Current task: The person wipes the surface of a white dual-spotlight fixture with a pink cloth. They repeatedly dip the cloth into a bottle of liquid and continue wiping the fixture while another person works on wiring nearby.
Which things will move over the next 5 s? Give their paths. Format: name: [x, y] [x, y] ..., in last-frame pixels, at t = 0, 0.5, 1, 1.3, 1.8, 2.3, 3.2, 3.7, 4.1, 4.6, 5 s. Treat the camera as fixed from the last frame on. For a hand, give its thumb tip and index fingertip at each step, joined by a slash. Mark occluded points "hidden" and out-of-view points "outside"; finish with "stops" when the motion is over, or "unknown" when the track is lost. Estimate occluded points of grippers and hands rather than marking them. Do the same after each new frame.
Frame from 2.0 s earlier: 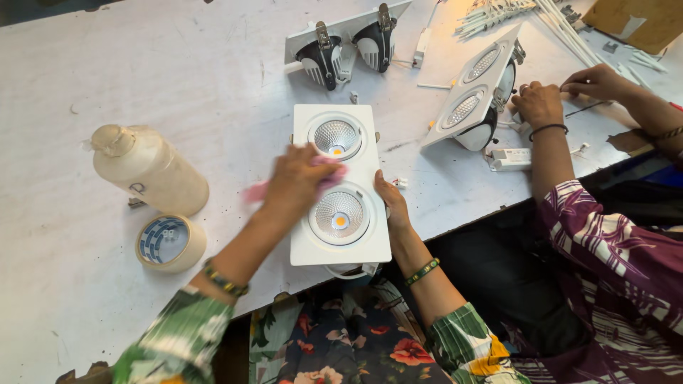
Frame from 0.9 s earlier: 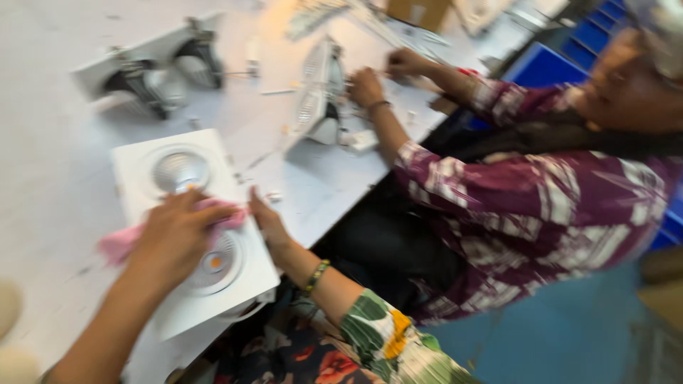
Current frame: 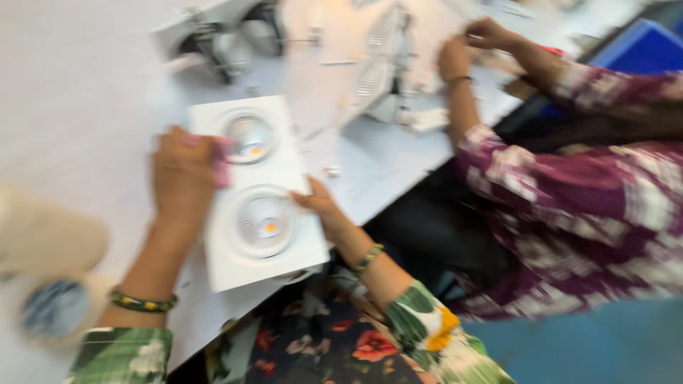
white dual-spotlight fixture: [256, 187] [275, 186] [279, 190] [280, 198] [285, 197] [286, 201] [283, 189] [277, 188] [270, 185] [262, 188] [262, 173]
pink cloth: [220, 160] [267, 141] [262, 166] [277, 184] [252, 170] [247, 190] [266, 265] [308, 249] outside [326, 219] [313, 256]
left hand: [208, 156]/[214, 153] [259, 132]/[272, 117] [265, 173]/[276, 157] [281, 190]/[288, 175] [327, 183]/[330, 170] [315, 180]/[324, 165] [267, 273]/[269, 254] [294, 244]/[315, 226] [228, 335]/[237, 325] [318, 216]/[301, 194] [299, 264]/[297, 240]
right hand: [293, 196]/[282, 180] [312, 205]/[297, 165] [319, 212]/[300, 167] [323, 204]/[306, 167] [329, 207]/[314, 168] [326, 208]/[313, 167] [325, 181]/[307, 159] [327, 168]/[302, 158] [313, 172]/[295, 156] [303, 184]/[285, 172] [309, 159]/[293, 148]

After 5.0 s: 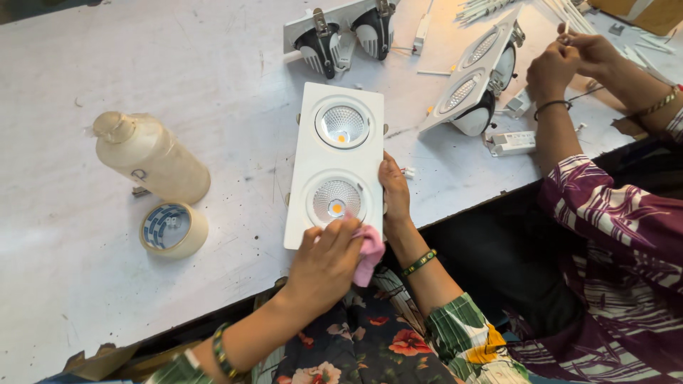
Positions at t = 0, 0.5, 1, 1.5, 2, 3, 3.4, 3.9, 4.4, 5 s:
white dual-spotlight fixture: [338, 165] [338, 163] [341, 162] [345, 166] [354, 167] [360, 167] [357, 165] [357, 160] [357, 160] [347, 156]
pink cloth: [367, 252] [382, 237] [389, 228] [327, 254] [338, 247] [365, 213] [342, 214] [342, 208] [341, 205] [340, 224]
left hand: [353, 256]/[357, 232] [377, 229]/[381, 208] [393, 210]/[387, 200] [325, 251]/[331, 233] [344, 248]/[343, 240] [369, 212]/[372, 195] [341, 215]/[347, 198] [338, 205]/[344, 191] [339, 202]/[343, 187] [337, 225]/[344, 209]
right hand: [385, 162]/[372, 149] [396, 152]/[368, 143] [386, 154]/[371, 141] [388, 156]/[374, 141] [395, 159]/[381, 146] [397, 162]/[388, 144] [393, 159]/[385, 141] [396, 157]/[390, 138] [397, 152]/[389, 135] [389, 168]/[377, 150]

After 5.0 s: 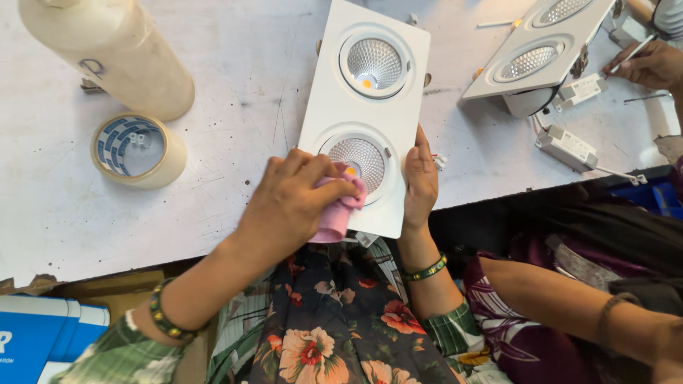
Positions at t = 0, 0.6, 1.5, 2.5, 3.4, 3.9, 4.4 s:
white dual-spotlight fixture: [364, 117] [345, 108] [338, 95] [331, 91] [325, 86] [330, 85] [304, 83]
pink cloth: [339, 208] [315, 186] [313, 176] [251, 83] [324, 134] [323, 161] [305, 166]
left hand: [335, 207]/[349, 191] [315, 193]/[323, 167] [317, 170]/[325, 160] [252, 108]/[260, 87] [328, 115]/[336, 103] [324, 171]/[331, 170] [292, 182]/[306, 170]
right hand: [413, 149]/[402, 118] [386, 136]/[385, 109] [375, 120]/[378, 95] [372, 114]/[372, 91] [376, 89]/[366, 73] [374, 91]/[369, 74] [355, 86]/[356, 72]

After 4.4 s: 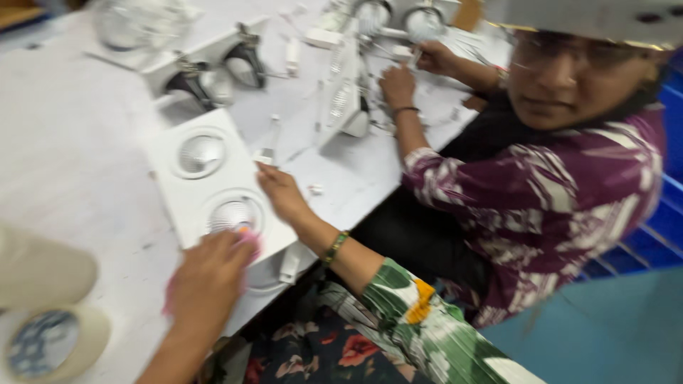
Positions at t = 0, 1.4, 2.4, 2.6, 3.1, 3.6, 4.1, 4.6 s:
white dual-spotlight fixture: [219, 190] [226, 195] [259, 196] [255, 198] [249, 203] stops
pink cloth: [248, 247] [307, 250] [211, 187] [245, 179] [236, 179] [236, 183] [241, 217] [215, 209]
left hand: [245, 265]/[250, 249] [299, 236]/[296, 221] [216, 200]/[213, 175] [245, 198]/[234, 162] [234, 202]/[226, 162] [235, 199]/[236, 170] [237, 214]/[233, 197] [210, 219]/[215, 201]
right hand: [259, 171]/[255, 161] [273, 175]/[261, 172] [283, 175]/[277, 167] [282, 178]/[274, 168] [276, 179]/[267, 168] stops

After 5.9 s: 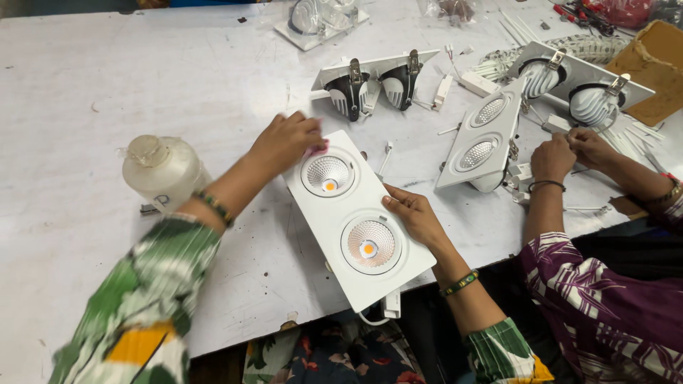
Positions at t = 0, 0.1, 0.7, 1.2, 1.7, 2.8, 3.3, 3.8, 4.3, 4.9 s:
white dual-spotlight fixture: [352, 213] [353, 212] [346, 217] [348, 212] [355, 212] [358, 181] [341, 190] [345, 184] [342, 188] [341, 190]
pink cloth: [318, 148] [303, 159] [337, 144] [342, 140] [355, 150] [299, 234] [351, 190] [345, 235] [277, 274] [300, 290]
left hand: [323, 150]/[321, 146] [300, 155]/[304, 151] [335, 139]/[341, 136] [340, 150]/[348, 143] [350, 151]/[362, 151] [312, 228]/[310, 208] [347, 189]/[356, 179] [380, 248]/[385, 248] [272, 273]/[274, 268] [296, 272]/[295, 249]
right hand: [385, 199]/[377, 186] [385, 199]/[377, 186] [376, 192]/[369, 182] [376, 191]/[370, 177] [382, 192]/[376, 179] [383, 167]/[381, 157] [381, 184]/[365, 177] [395, 175]/[370, 176] [432, 210]/[427, 198] [374, 289]/[384, 255]

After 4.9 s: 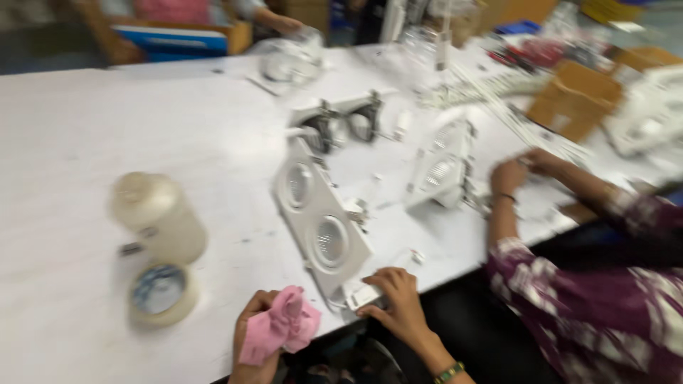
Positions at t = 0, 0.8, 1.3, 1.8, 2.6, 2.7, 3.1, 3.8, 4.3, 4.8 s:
white dual-spotlight fixture: [318, 219] [311, 202] [294, 184] [285, 171] [332, 188] [338, 182] [347, 155] [341, 115] [368, 81] [383, 81]
pink cloth: [282, 324] [263, 281] [259, 316] [253, 325] [251, 328] [253, 328] [249, 336] [241, 332] [234, 317] [229, 346]
white dual-spotlight fixture: [339, 119] [339, 119] [339, 119] [339, 119] [339, 119] [339, 119] [339, 119] [327, 86] [331, 80] [336, 82]
left hand: [277, 305]/[274, 282] [336, 321]/[336, 324] [261, 283]/[265, 283] [239, 282]/[253, 286] [239, 284]/[253, 287] [241, 284]/[255, 286] [232, 289]/[247, 289] [235, 289]/[250, 288] [236, 280]/[251, 279] [216, 296]/[233, 291]
right hand: [358, 315]/[365, 279] [324, 284]/[357, 214] [295, 253]/[338, 192] [295, 221]/[301, 174] [337, 240]/[352, 205] [344, 236]/[359, 200] [357, 203]/[368, 165] [347, 162]/[361, 130] [366, 120]/[387, 67] [362, 209]/[367, 191]

